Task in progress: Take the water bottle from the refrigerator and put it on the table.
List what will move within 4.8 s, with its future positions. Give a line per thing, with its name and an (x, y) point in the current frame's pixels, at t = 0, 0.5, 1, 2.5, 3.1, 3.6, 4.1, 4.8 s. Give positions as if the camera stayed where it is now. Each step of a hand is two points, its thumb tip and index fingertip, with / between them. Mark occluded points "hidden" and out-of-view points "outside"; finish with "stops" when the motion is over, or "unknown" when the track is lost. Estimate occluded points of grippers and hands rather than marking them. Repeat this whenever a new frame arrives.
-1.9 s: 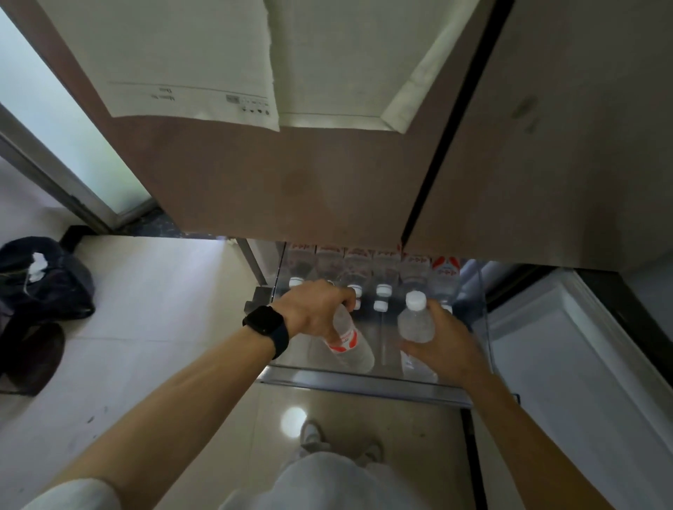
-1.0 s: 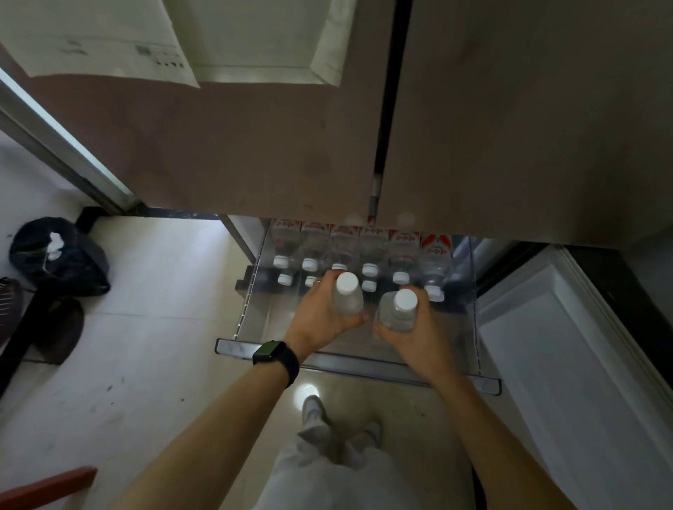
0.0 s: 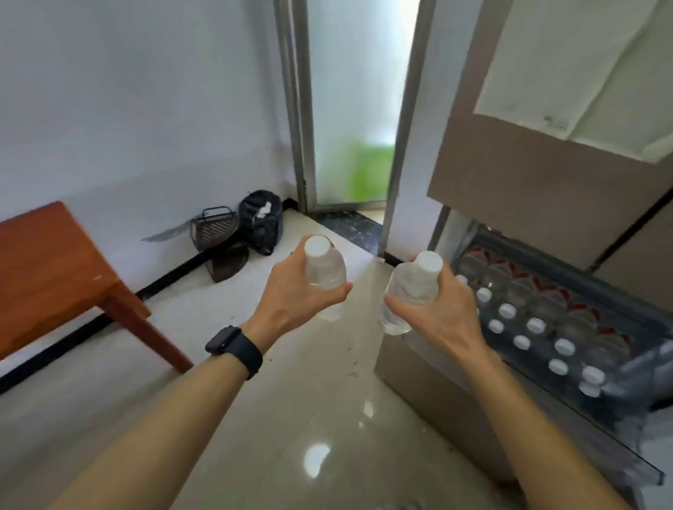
clear water bottle with red label: (325, 269) outside outside outside outside outside outside outside
clear water bottle with red label: (410, 292) outside outside outside outside outside outside outside
left hand: (351, 287)/(330, 251) outside outside outside outside outside outside outside
right hand: (385, 298)/(413, 266) outside outside outside outside outside outside outside

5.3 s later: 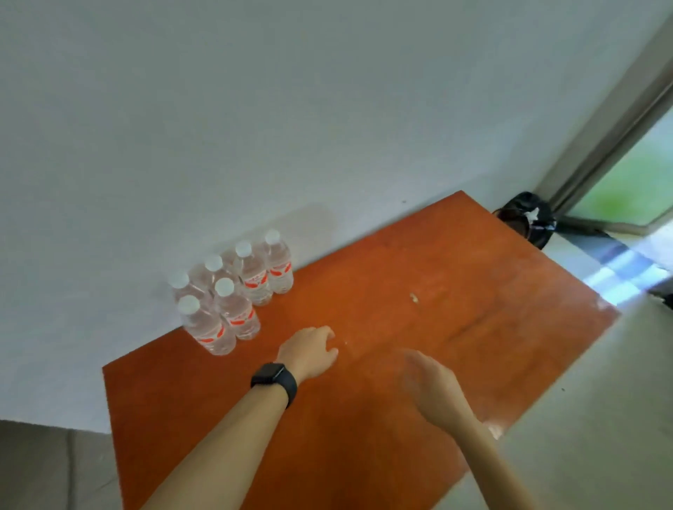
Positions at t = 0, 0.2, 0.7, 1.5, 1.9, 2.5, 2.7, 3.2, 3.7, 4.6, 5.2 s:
left hand: (338, 346)/(333, 332) (473, 367)/(464, 346) outside outside outside outside outside outside outside outside outside
right hand: (396, 368)/(395, 346) (546, 413)/(540, 391) outside unknown

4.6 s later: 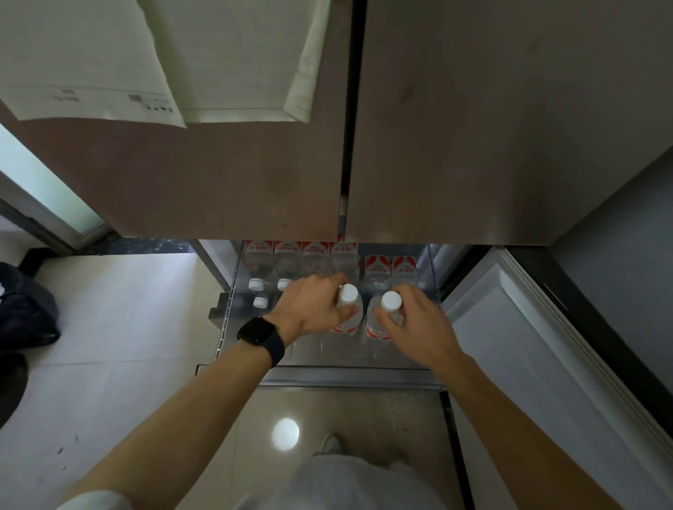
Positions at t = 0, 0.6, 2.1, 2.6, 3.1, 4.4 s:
left hand: (355, 304)/(344, 289) (365, 326)/(355, 289) unknown
right hand: (376, 310)/(390, 298) (363, 329)/(376, 300) unknown

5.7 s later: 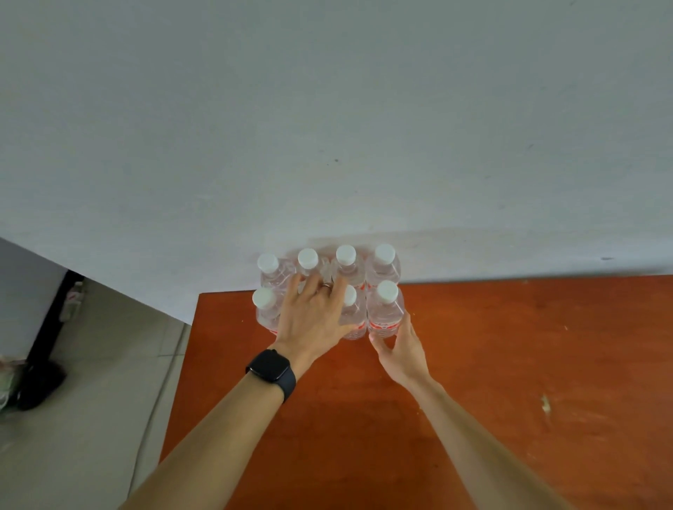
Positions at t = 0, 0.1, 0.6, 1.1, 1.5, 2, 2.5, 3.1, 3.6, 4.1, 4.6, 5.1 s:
clear water bottle with red label: (353, 312) (353, 313) (347, 294) stops
clear water bottle with red label: (386, 309) (386, 310) (380, 287) stops
left hand: (359, 320)/(335, 279) (357, 322)/(336, 276) (404, 348)/(404, 308) outside unknown
right hand: (368, 330)/(393, 303) (368, 333)/(394, 307) (444, 398)/(453, 365) outside unknown

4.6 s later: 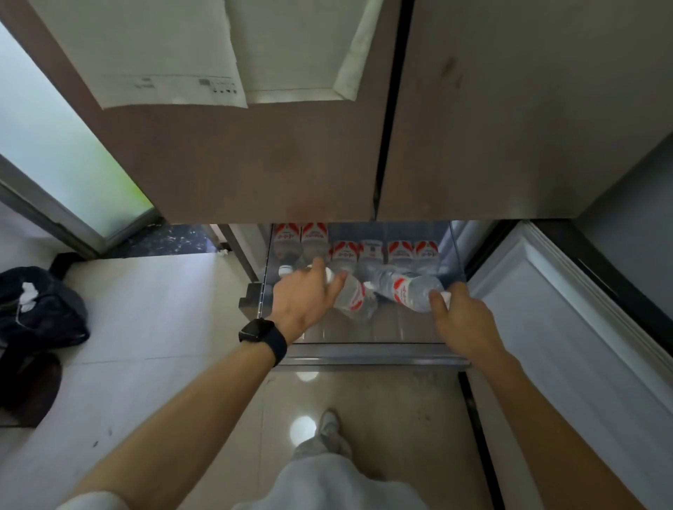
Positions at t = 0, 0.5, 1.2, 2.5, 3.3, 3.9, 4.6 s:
clear water bottle with red label: (352, 294) (351, 298) (358, 288) outside hidden hidden hidden
clear water bottle with red label: (408, 290) (397, 309) (392, 303) outside hidden hidden hidden
left hand: (344, 270)/(322, 269) (362, 288)/(353, 274) (368, 309)/(362, 278) outside unknown
right hand: (434, 292)/(447, 297) (398, 296)/(404, 284) (372, 318)/(390, 288) outside unknown

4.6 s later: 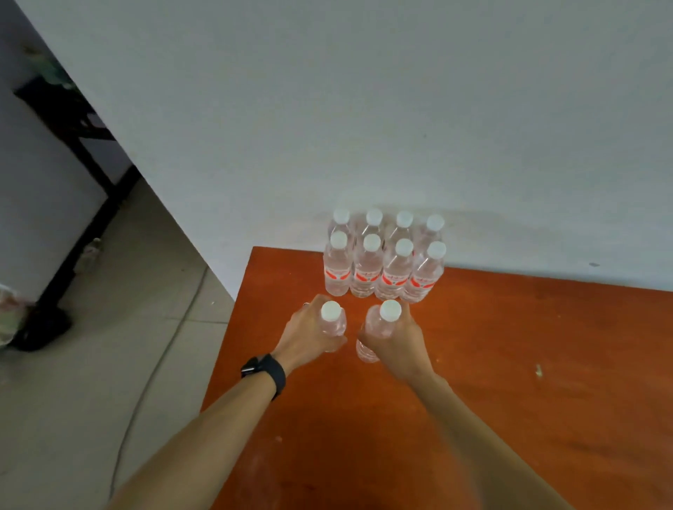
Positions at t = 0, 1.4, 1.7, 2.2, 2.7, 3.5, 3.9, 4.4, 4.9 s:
clear water bottle with red label: (332, 325) (339, 286) (333, 286) (336, 286) (332, 286) hidden hidden hidden hidden
clear water bottle with red label: (377, 330) (370, 296) (365, 292) (367, 294) (362, 291) hidden hidden hidden hidden
left hand: (348, 340)/(334, 303) (353, 305)/(333, 276) (346, 306)/(333, 283) (349, 308)/(332, 280) (341, 342)/(331, 320) outside unknown
right hand: (361, 332)/(381, 305) (352, 312)/(370, 292) (349, 308)/(367, 287) (363, 313)/(368, 291) (396, 345)/(401, 332) unknown

